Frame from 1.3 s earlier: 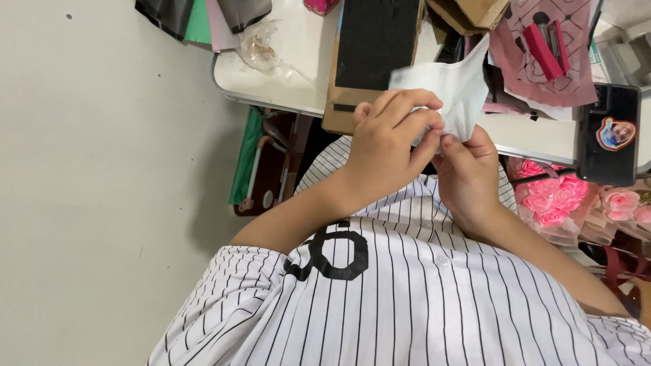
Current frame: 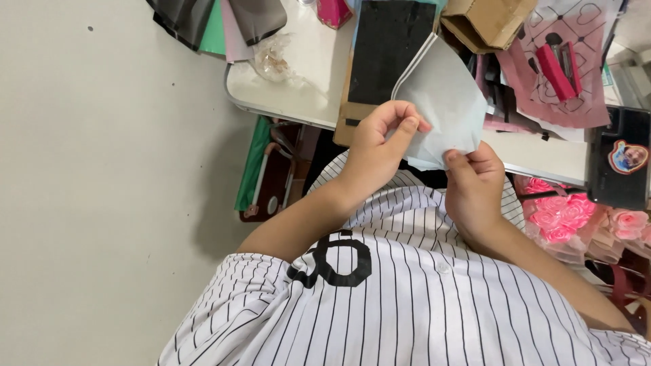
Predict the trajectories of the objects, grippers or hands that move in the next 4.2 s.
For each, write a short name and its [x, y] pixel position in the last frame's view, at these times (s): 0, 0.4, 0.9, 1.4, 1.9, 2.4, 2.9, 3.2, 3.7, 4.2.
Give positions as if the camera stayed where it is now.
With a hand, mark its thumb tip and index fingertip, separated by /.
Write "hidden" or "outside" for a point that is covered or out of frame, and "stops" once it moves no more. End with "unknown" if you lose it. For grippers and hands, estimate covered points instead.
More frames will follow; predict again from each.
pale blue translucent wrapping sheet: [442, 105] [399, 97] [381, 64] [359, 82] [380, 88] [421, 108] [457, 126] [462, 123] [449, 139] [537, 71]
left hand: [415, 118]/[421, 126] [372, 111]/[377, 114] [257, 70]/[262, 69] [282, 86]/[273, 78] [327, 95]/[333, 64] [390, 130]/[392, 77] [414, 150]/[423, 90] [411, 146]/[418, 73] [418, 160]/[433, 85] [503, 96]/[525, 55]
right hand: [449, 151]/[451, 141] [432, 128]/[431, 119] [422, 91]/[420, 84] [401, 98]/[397, 93] [429, 103]/[430, 83] [465, 136]/[489, 91] [501, 162]/[528, 98] [502, 163]/[546, 88] [478, 179]/[511, 123] [524, 128]/[581, 86]

